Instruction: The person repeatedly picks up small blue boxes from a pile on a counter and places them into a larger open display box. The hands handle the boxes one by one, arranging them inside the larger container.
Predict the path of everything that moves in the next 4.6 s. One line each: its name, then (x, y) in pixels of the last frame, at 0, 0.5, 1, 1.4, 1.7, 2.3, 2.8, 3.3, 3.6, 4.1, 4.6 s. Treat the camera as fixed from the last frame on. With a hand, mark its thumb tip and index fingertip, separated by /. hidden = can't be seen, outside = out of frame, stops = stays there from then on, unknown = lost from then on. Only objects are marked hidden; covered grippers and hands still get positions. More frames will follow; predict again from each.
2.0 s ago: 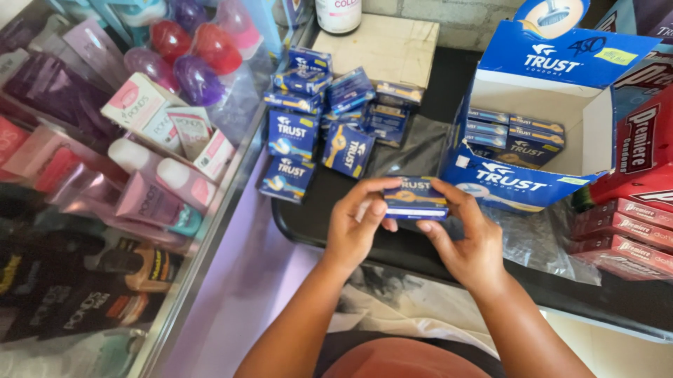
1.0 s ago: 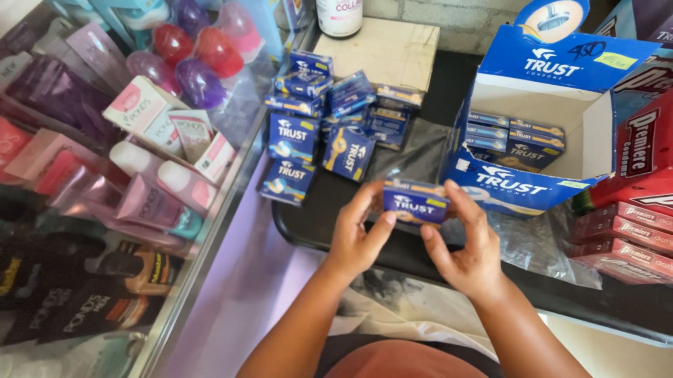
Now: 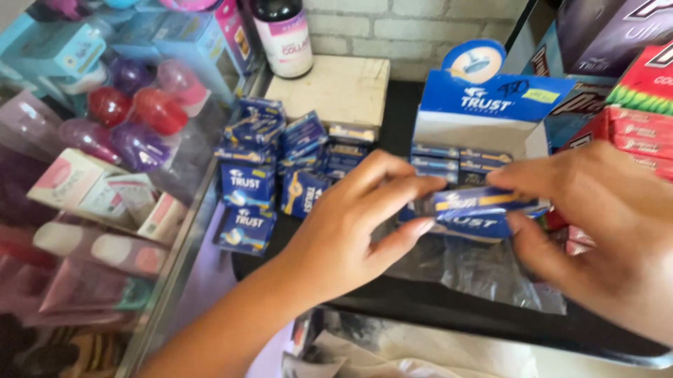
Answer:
small blue Trust box with gold graphic: (478, 204) (493, 175) (482, 180) (468, 184) (462, 188) (451, 185) (452, 186) (458, 188) (467, 187) (470, 177) (470, 177)
left hand: (425, 230)/(438, 185) (461, 173)/(461, 152) (454, 171)/(455, 162) (442, 162)/(436, 168) (445, 158)/(444, 160) (434, 170)/(431, 172) (434, 174)/(430, 176) (449, 172)/(441, 165) (463, 180)/(452, 175) (472, 225)/(471, 201) (331, 261)/(326, 239)
right hand: (511, 215)/(506, 172) (522, 176)/(514, 145) (512, 182)/(508, 160) (512, 181)/(488, 159) (507, 180)/(487, 168) (493, 180)/(488, 175) (491, 182)/(487, 178) (502, 177)/(494, 166) (502, 192)/(507, 174) (503, 243)/(508, 214) (366, 283)/(367, 268)

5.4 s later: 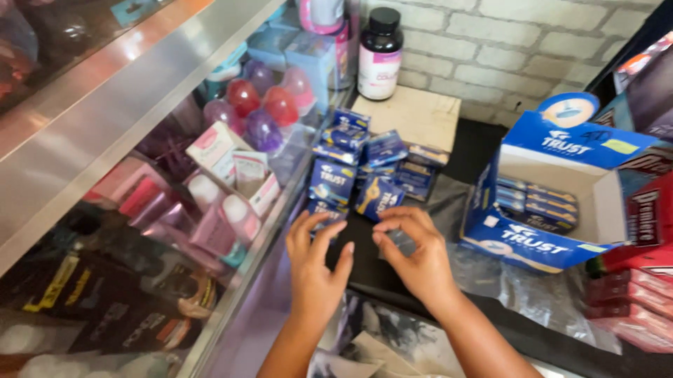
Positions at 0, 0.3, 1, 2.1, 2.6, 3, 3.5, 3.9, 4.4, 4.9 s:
small blue Trust box with light blue graphic: (325, 215) (325, 215) (334, 220) (337, 234) (360, 216) (363, 221) stops
left hand: (349, 246)/(342, 224) (344, 241)/(329, 214) (341, 247)/(305, 213) (333, 263)/(306, 221) (346, 244)/(334, 202) (352, 243)/(333, 210) (352, 244)/(331, 213) (352, 237)/(329, 206) (361, 239)/(345, 207) (355, 238)/(336, 208)
right hand: (379, 236)/(382, 227) (372, 228)/(376, 212) (350, 246)/(345, 220) (347, 263)/(348, 206) (363, 243)/(384, 204) (375, 237)/(382, 211) (379, 244)/(380, 211) (379, 240)/(392, 206) (381, 238)/(381, 214) (380, 237)/(385, 212)

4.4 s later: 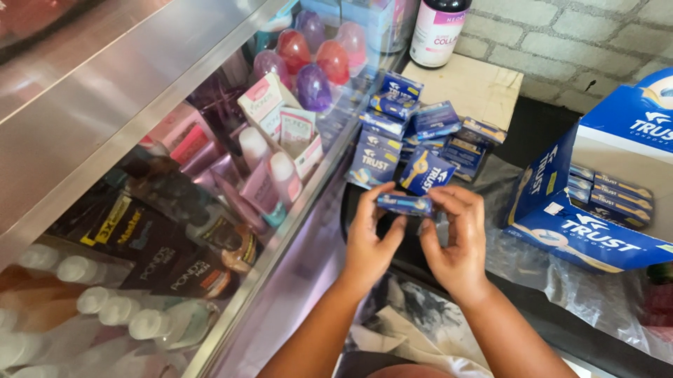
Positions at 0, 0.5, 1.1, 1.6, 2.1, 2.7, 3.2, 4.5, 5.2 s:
small blue Trust box with light blue graphic: (405, 204) (409, 203) (412, 210) (410, 202) (419, 216) (411, 219) (413, 222) (467, 246) outside
left hand: (405, 219)/(391, 184) (399, 217)/(381, 184) (403, 222)/(388, 189) (394, 217)/(385, 197) (409, 231)/(391, 181) (376, 205)/(398, 203) (379, 204)/(393, 204) (449, 248)/(463, 218) outside
right hand: (428, 220)/(434, 194) (425, 219)/(435, 194) (424, 220)/(428, 198) (425, 220)/(447, 199) (414, 227)/(435, 205) (418, 232)/(420, 213) (416, 234)/(418, 217) (492, 256)/(508, 220) outside

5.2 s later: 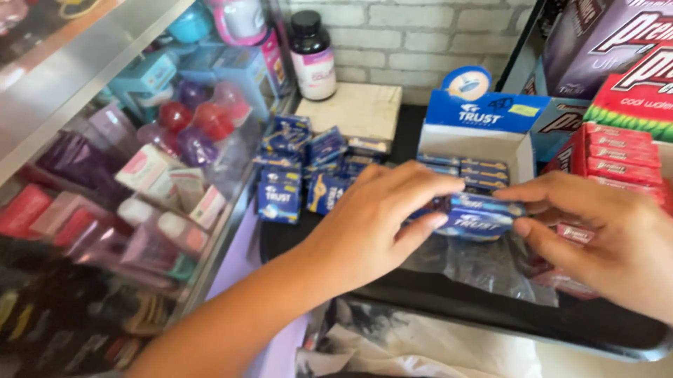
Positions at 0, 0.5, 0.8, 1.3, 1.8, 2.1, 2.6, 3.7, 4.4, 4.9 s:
small blue Trust box with light blue graphic: (481, 213) (488, 153) (472, 142) (445, 143) (439, 157) (440, 158) (434, 153) (439, 180) stops
open blue Trust display box: (476, 168) (476, 168) (476, 168) (476, 168) (479, 169) (479, 171) (479, 173) (488, 188) (487, 179) (483, 171)
left hand: (443, 222)/(457, 188) (447, 163)/(457, 136) (436, 163)/(448, 131) (431, 167)/(427, 150) (435, 198)/(413, 175) (432, 209)/(415, 179) (422, 197)/(416, 190) (422, 249)/(418, 234) (425, 225)/(422, 220) (444, 217)/(425, 198)
right hand: (522, 229)/(503, 197) (522, 169)/(510, 154) (509, 168)/(497, 156) (482, 186)/(475, 176) (457, 194)/(459, 180) (461, 191)/(462, 179) (460, 192)/(470, 187) (465, 236)/(443, 222) (450, 227)/(447, 221) (458, 200)/(461, 195)

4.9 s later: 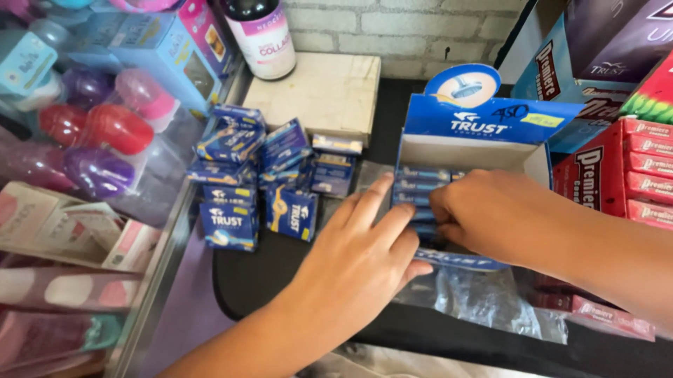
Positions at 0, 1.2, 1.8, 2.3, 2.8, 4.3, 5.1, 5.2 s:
small blue Trust box with light blue graphic: (229, 225) (229, 225) (229, 225) (214, 219) (304, 250) (353, 275) (341, 284) (341, 285)
open blue Trust display box: (475, 186) (460, 185) stops
left hand: (424, 273)/(399, 245) (219, 295)/(182, 265) (213, 277)/(159, 248) (201, 282)/(148, 255) (264, 290)/(237, 251) (318, 304)/(316, 280) (324, 307)/(316, 290) (324, 308)/(318, 291)
right hand: (443, 234)/(447, 224) (317, 283)/(302, 271) (229, 274)/(226, 226) (228, 269)/(227, 220) (309, 287)/(324, 257) (346, 292)/(353, 267) (355, 292)/(353, 272) (355, 294)/(353, 273)

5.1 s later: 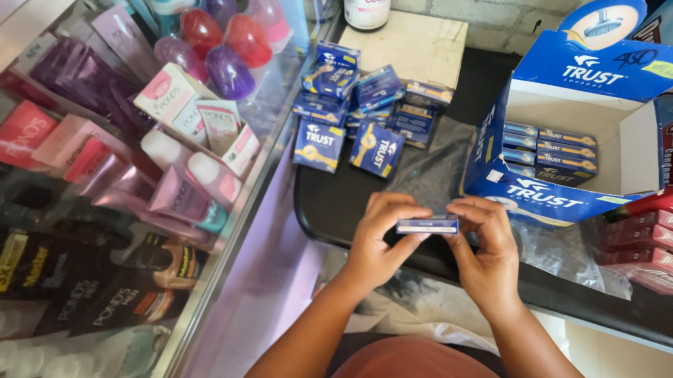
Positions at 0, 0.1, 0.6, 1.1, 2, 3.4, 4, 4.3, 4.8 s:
small blue Trust box with light blue graphic: (428, 225) (428, 226) (442, 208) (440, 218) (599, 143) (553, 146) (562, 155) (556, 172) (563, 160)
left hand: (424, 234)/(425, 214) (423, 235)/(427, 215) (421, 225)/(404, 190) (412, 218)/(414, 203) (575, 136)/(574, 96) (527, 135)/(530, 118) (538, 125)/(542, 105) (539, 146)/(533, 134) (543, 137)/(540, 121)
right hand: (446, 231)/(452, 208) (447, 232)/(453, 209) (451, 233)/(473, 209) (454, 232)/(480, 195) (649, 146)/(641, 110) (556, 184)/(536, 166) (570, 200)/(542, 180) (564, 216)/(535, 200) (566, 214)/(545, 187)

